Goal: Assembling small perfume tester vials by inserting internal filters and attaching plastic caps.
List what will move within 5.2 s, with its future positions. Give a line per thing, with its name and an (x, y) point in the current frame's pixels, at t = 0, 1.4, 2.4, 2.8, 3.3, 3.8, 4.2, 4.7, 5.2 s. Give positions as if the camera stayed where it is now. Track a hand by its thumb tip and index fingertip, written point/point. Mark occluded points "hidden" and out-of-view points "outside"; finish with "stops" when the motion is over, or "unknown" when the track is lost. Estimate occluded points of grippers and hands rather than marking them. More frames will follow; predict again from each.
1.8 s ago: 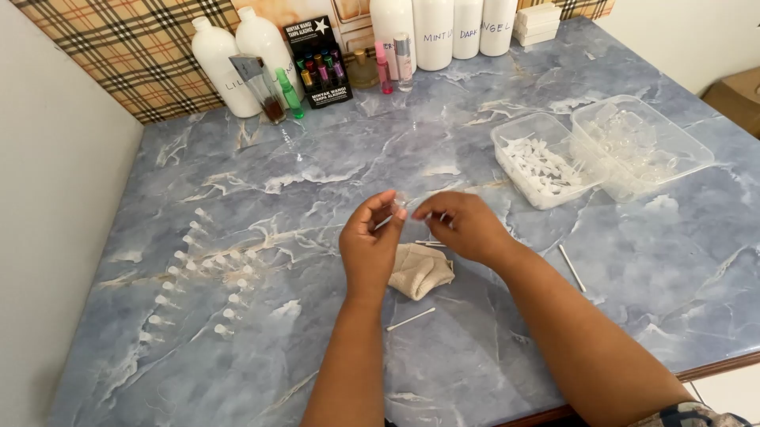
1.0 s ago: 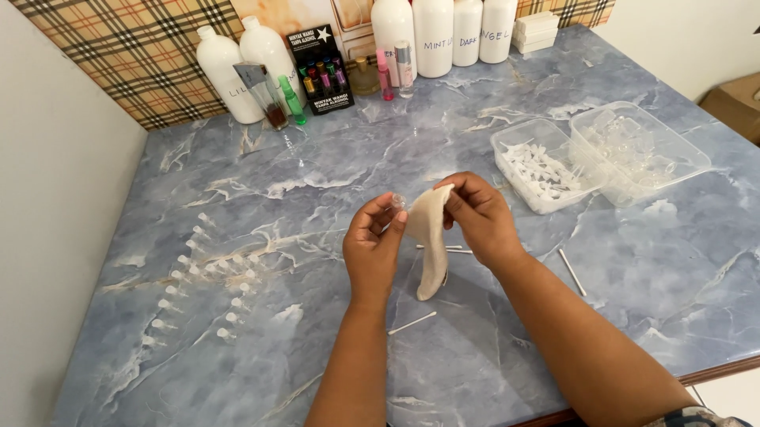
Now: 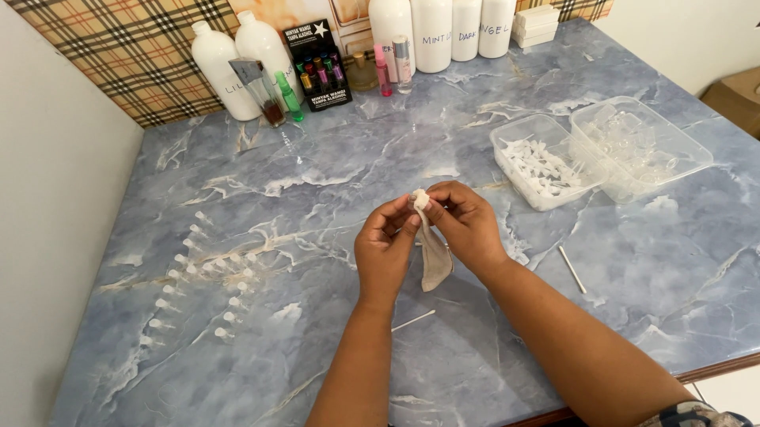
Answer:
cream wiping cloth: (432, 242) (434, 253) (431, 241) (426, 240) (426, 240) (417, 238) (422, 238) (422, 240) (438, 244)
right hand: (425, 201)/(425, 201) (417, 206)/(418, 197) (424, 197)/(425, 186) (420, 209)/(427, 186) (421, 199)/(419, 195) (418, 206)/(418, 194) (415, 204)/(415, 190) (415, 200)/(409, 188) (422, 187)/(409, 194)

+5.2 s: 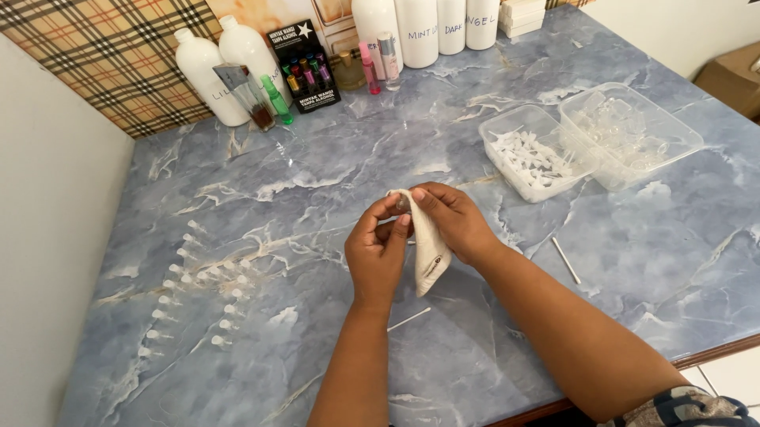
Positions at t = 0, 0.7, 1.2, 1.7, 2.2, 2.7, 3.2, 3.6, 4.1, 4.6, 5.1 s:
small clear vial: (400, 205) hidden hidden hidden (395, 212) (398, 213) (405, 221) (397, 208) (396, 209) (390, 207) (383, 206)
cream wiping cloth: (427, 243) (424, 246) (418, 240) (418, 240) (418, 246) (420, 247) (420, 247) (414, 249) (419, 221) (426, 239) (405, 223)
left hand: (405, 216)/(396, 196) (405, 209)/(407, 213) (391, 209)/(389, 202) (393, 212)/(387, 203) (397, 215)/(392, 204) (397, 216)/(395, 201) (417, 228)/(406, 215) (395, 217)/(386, 206) (403, 216)/(391, 204) (425, 229)/(411, 217) (386, 212)/(377, 196)
right hand: (410, 187)/(397, 194) (403, 205)/(395, 198) (397, 225)/(397, 197) (397, 231)/(398, 186) (399, 231)/(406, 219) (403, 217)/(403, 215) (412, 195)/(406, 212) (412, 188)/(399, 200) (416, 205)/(409, 196) (413, 205)/(411, 207) (399, 226)/(395, 200)

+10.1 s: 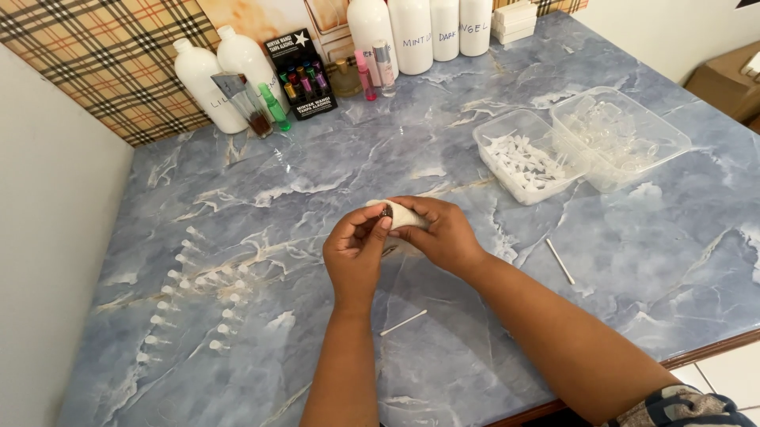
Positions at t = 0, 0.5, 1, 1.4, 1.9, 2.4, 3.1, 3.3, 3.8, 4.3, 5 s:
small clear vial: (386, 212) (382, 210) (385, 212) (381, 212) (382, 212) (381, 215) (388, 218) (386, 221) (380, 225) stops
cream wiping cloth: (405, 221) (402, 227) (401, 222) (406, 229) (407, 235) (399, 254) (409, 268) stops
white cotton swab: hidden hidden hidden hidden hidden hidden (420, 246) (417, 248) (411, 244) (405, 226) (402, 223)
left hand: (389, 218)/(380, 206) (382, 216)/(373, 209) (387, 217)/(377, 209) (381, 216)/(373, 209) (391, 220)/(375, 200) (388, 218)/(381, 200) (392, 225)/(392, 204) (398, 230)/(392, 203) (388, 231)/(385, 207) (389, 236)/(397, 213) (389, 235)/(389, 208)
right hand: (391, 232)/(391, 200) (393, 222)/(392, 212) (386, 232)/(385, 203) (397, 216)/(394, 207) (393, 214)/(389, 220) (390, 252)/(391, 248) (435, 247)/(436, 236) (430, 244)/(435, 240) (430, 241)/(435, 245) (421, 225)/(428, 227) (414, 227)/(412, 214)

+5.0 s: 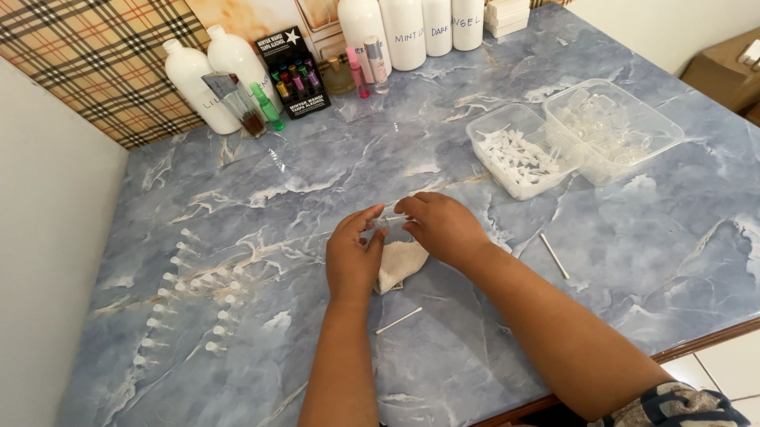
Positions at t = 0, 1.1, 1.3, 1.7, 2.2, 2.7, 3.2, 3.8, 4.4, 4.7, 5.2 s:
right hand: (407, 225)/(405, 212) (404, 219)/(411, 224) (405, 224)/(408, 227) (402, 221)/(405, 218) (401, 225)/(400, 228) (405, 223)/(409, 222) (402, 223)/(399, 225) (404, 226)/(401, 228) (402, 218)/(406, 219) (404, 220)/(410, 223) (411, 219)/(413, 223)

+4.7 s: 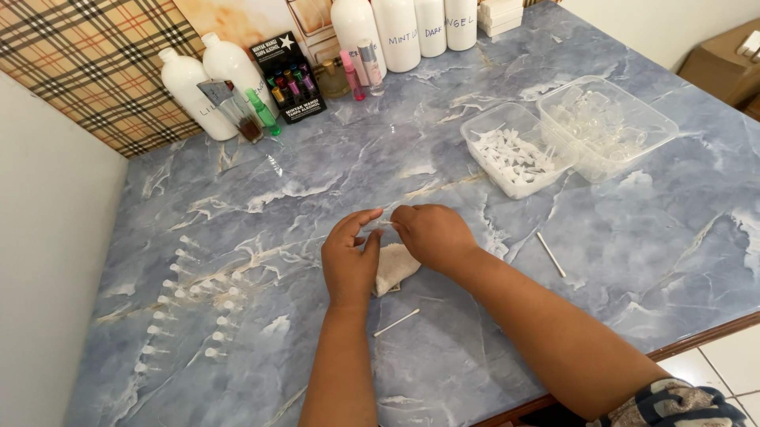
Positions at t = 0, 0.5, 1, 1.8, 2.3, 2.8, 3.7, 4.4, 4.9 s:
white cotton swab: (386, 224) (388, 222) (386, 229) (387, 227) (405, 241) hidden hidden hidden hidden
right hand: (401, 222)/(407, 225) (408, 221)/(410, 225) (402, 224)/(402, 229) (404, 224)/(403, 228) (420, 232)/(420, 234) (393, 227)/(387, 219) (394, 226)/(384, 209) (392, 237)/(386, 214) (394, 237)/(386, 214)

